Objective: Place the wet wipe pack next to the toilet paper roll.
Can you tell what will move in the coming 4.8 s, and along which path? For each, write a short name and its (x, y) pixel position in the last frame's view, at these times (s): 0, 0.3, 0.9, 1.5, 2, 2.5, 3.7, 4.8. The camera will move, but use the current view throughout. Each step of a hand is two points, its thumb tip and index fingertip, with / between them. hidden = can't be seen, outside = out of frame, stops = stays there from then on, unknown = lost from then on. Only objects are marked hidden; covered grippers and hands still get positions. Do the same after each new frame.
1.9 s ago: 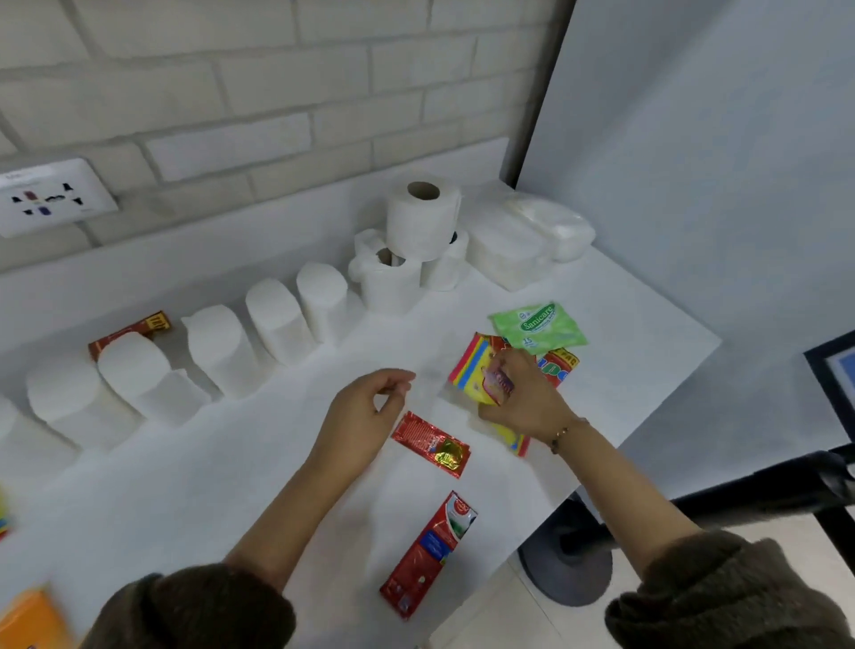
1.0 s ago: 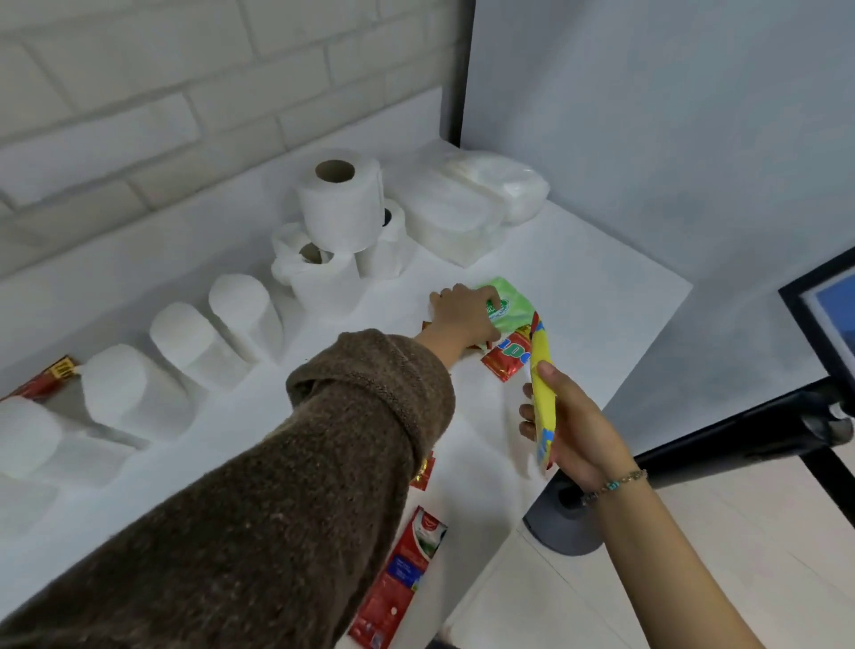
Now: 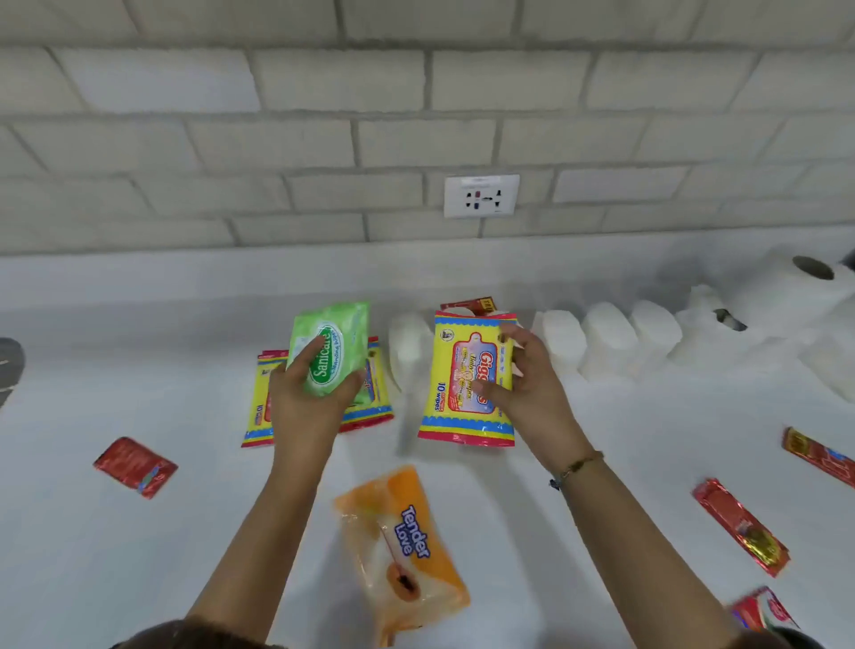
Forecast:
yellow wet wipe pack: (470, 380) (353, 366) (348, 381) (352, 380) (352, 380) hidden hidden hidden
green Sanicare wipe pack: (329, 351) (256, 364) (279, 380) (278, 388) (281, 381) stops
orange Tender Love wipe pack: (401, 551) (401, 551) (401, 551) (380, 537) (376, 473) (344, 362) (352, 373) (352, 373)
red and gold sachet: (469, 306) (469, 306) (469, 306) (469, 306) (469, 306) (469, 306) (460, 309) (249, 422)
left hand: (365, 368)/(324, 333) (288, 380)/(253, 355) (309, 395)/(276, 374) (318, 438)/(283, 379) (281, 429)/(290, 388) (289, 430)/(290, 385) (298, 345)/(321, 335) (167, 466)/(129, 466)
right hand: (473, 382)/(498, 332) (357, 368)/(363, 327) (363, 388)/(362, 351) (338, 624)/(406, 504) (370, 523)/(388, 471) (320, 404)/(344, 369) (468, 315)/(463, 301) (235, 420)/(243, 399)

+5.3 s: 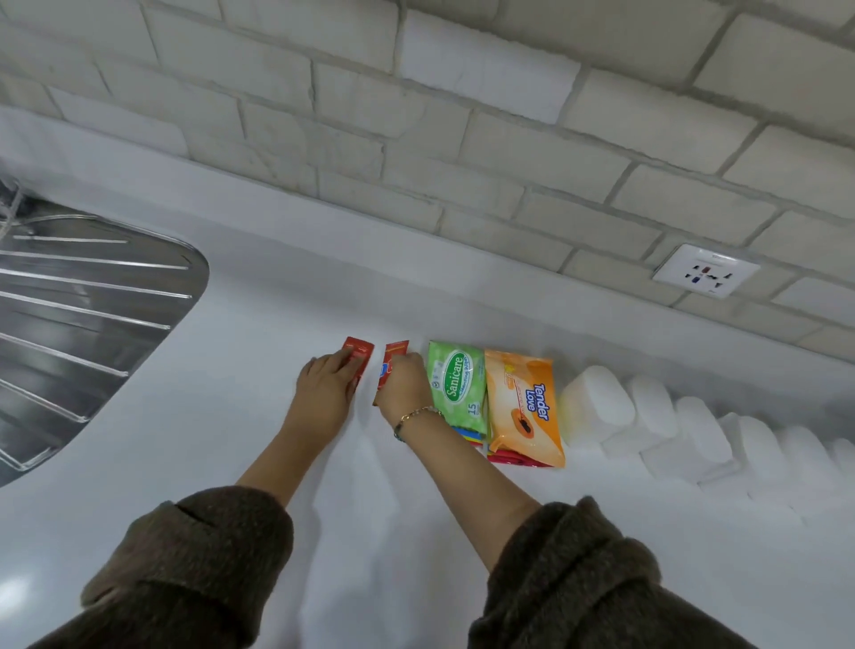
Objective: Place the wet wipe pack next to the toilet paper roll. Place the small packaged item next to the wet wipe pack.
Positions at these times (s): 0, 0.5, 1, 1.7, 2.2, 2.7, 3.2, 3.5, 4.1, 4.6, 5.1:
Colgate toothpaste sachet: outside outside outside outside outside outside (665, 581) (414, 472) (260, 343) (252, 316) (244, 322)
red and gold sachet with green-blue logo: outside outside outside outside outside outside outside (466, 596) (297, 372) (272, 329) (268, 337)
left hand: (348, 382)/(351, 364) (367, 384)/(365, 368) (444, 424)/(451, 405) outside outside outside (679, 582)/(655, 510) (429, 479)/(429, 458) (251, 361)/(248, 345) (237, 337)/(241, 322) (227, 342)/(233, 317)
right hand: (385, 393)/(387, 374) (384, 385)/(387, 379) (511, 474)/(500, 447) outside outside outside outside outside/(461, 610) (271, 438)/(291, 369) (271, 430)/(262, 331) (273, 428)/(264, 334)

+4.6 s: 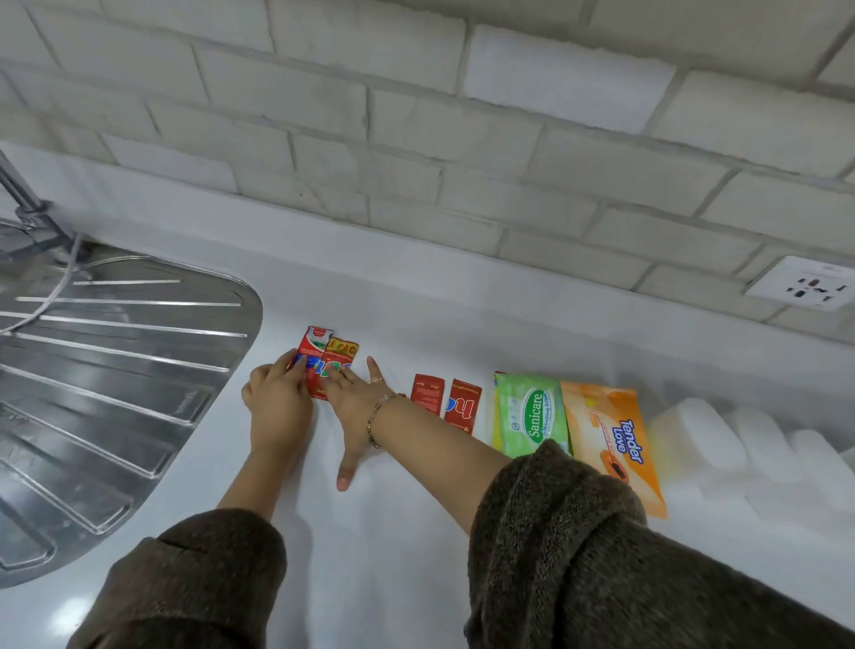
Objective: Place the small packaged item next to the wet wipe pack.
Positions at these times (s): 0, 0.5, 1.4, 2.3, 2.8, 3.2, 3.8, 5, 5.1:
Colgate toothpaste sachet: (310, 353) (304, 360) hidden hidden (293, 370) stops
red sachet with gold end: hidden hidden hidden outside (640, 646) (458, 572) (364, 450) (363, 390) (364, 389)
red and gold sachet: outside outside outside outside outside (536, 622) (393, 534) (398, 397) (401, 403)
left hand: (297, 377)/(300, 359) (289, 384)/(293, 357) outside outside outside/(601, 641) (457, 615)/(437, 579) (371, 468)/(361, 475) (357, 399)/(353, 402) (356, 399)/(352, 396)
right hand: (342, 480)/(323, 370) (344, 477)/(326, 375) outside outside outside outside/(517, 617) (412, 557)/(404, 546) (393, 415)/(397, 420) (402, 416)/(410, 428)

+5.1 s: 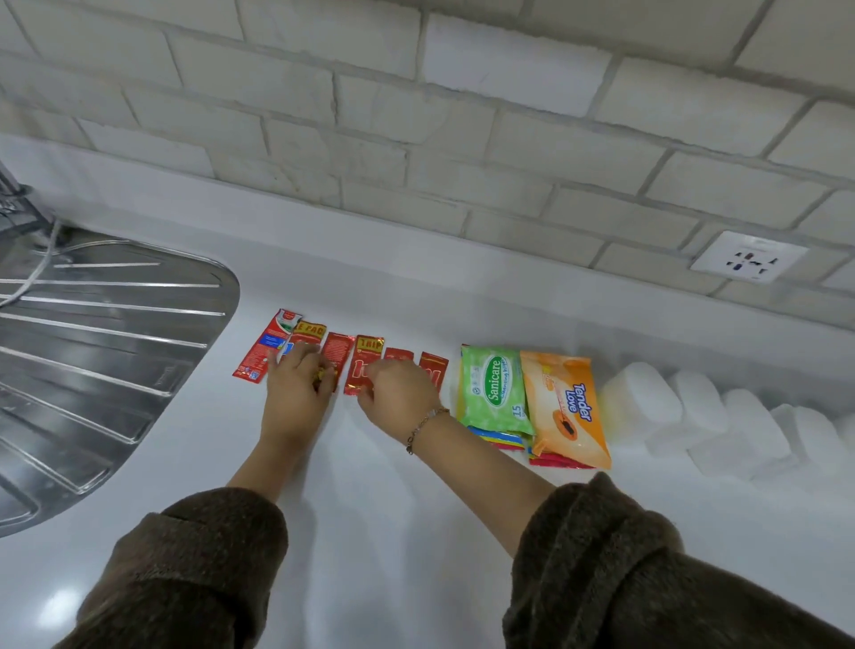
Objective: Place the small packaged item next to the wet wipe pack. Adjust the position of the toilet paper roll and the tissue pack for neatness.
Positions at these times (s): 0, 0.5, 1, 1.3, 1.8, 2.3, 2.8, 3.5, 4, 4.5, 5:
red sachet with gold end: (334, 357) (391, 396) hidden hidden hidden hidden hidden hidden hidden hidden hidden
red and gold sachet: (363, 364) (422, 397) hidden hidden hidden hidden hidden hidden hidden hidden hidden
left hand: (328, 370)/(325, 368) (583, 467)/(593, 453) outside outside outside outside outside outside outside outside outside
right hand: (369, 381)/(377, 392) (680, 497)/(669, 465) outside outside outside outside outside outside outside outside outside

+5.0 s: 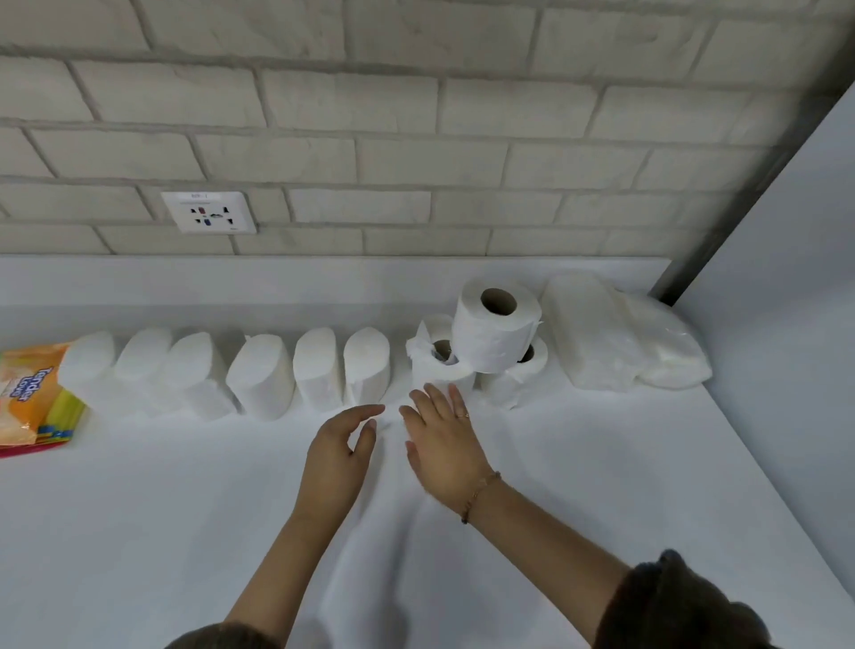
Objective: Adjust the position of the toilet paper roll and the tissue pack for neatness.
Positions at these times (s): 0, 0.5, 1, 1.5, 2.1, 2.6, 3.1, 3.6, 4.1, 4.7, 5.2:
stack of toilet paper rolls: (485, 348) (493, 342) (513, 337) (515, 337) (519, 303) (515, 279) stops
small white tissue bundle: (367, 364) (367, 364) (367, 364) (367, 364) (367, 364) (367, 364) (367, 364) (367, 362) (416, 317) (445, 292) (444, 297)
small white tissue bundle: (318, 368) (318, 368) (318, 368) (318, 368) (318, 368) (318, 368) (318, 368) (316, 365) (374, 320) (414, 294) (412, 300)
left hand: (371, 419)/(386, 406) (357, 405)/(372, 390) (386, 395)/(400, 380) (393, 395)/(406, 379) (394, 374)/(406, 364) (402, 378)/(416, 367) (359, 386)/(373, 370) (310, 385)/(309, 355) (367, 336)/(374, 317) (407, 297)/(412, 282) (330, 339)/(334, 319)
right hand: (413, 456)/(409, 419) (442, 402)/(430, 377) (466, 411)/(456, 401) (453, 374)/(548, 389) (463, 334)/(547, 351) (467, 308)/(544, 319) (456, 331)/(517, 323) (358, 400)/(353, 356) (413, 346)/(406, 320) (443, 314)/(433, 281) (399, 349)/(399, 318)

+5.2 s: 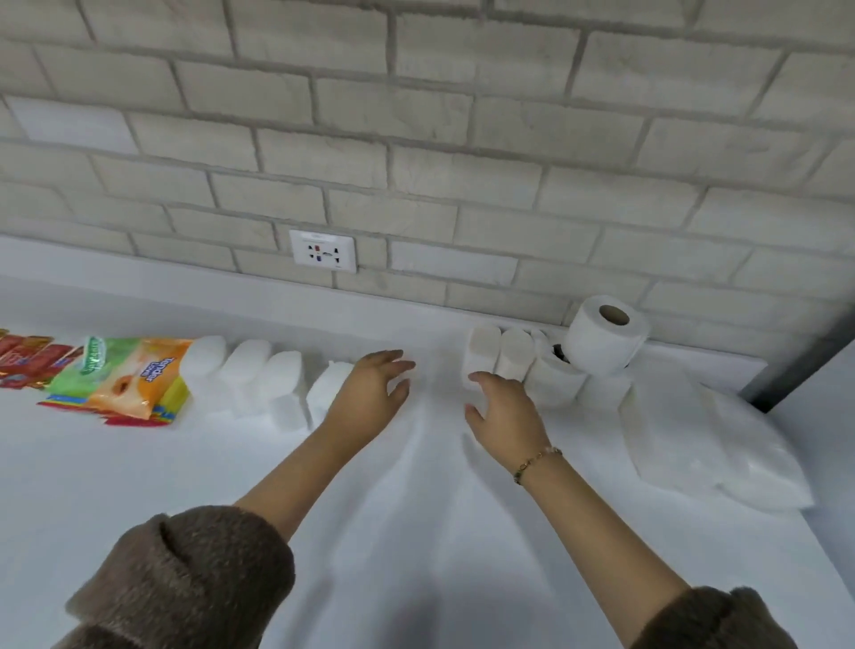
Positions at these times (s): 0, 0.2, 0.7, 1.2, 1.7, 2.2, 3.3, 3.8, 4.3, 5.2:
small white tissue bundle: (327, 391) (327, 391) (332, 390) (366, 379) (426, 352) (445, 339) (439, 346) stops
small white tissue bundle: (283, 388) (283, 388) (280, 383) (316, 374) (329, 365) (403, 341) (414, 342) stops
small white tissue bundle: (244, 376) (244, 376) (244, 376) (244, 376) (244, 376) (244, 376) (244, 376) (247, 357) (348, 348) (374, 321)
small white tissue bundle: (206, 371) (206, 371) (206, 371) (206, 371) (206, 371) (206, 371) (206, 371) (211, 363) (307, 343) (344, 322)
left hand: (405, 380)/(412, 362) (314, 395)/(324, 375) (258, 407)/(270, 373) (288, 409)/(310, 381) (321, 385)/(318, 363) (397, 362)/(396, 343) (225, 378)/(238, 358) (201, 389)/(214, 351) (292, 359)/(311, 338) (305, 335)/(314, 301)
right hand: (468, 402)/(471, 372) (406, 420)/(408, 389) (310, 418)/(321, 384) (340, 436)/(341, 398) (419, 370)/(419, 341) (444, 360)/(443, 319) (282, 385)/(293, 345) (239, 383)/(237, 346) (329, 414)/(333, 367) (351, 348)/(357, 304)

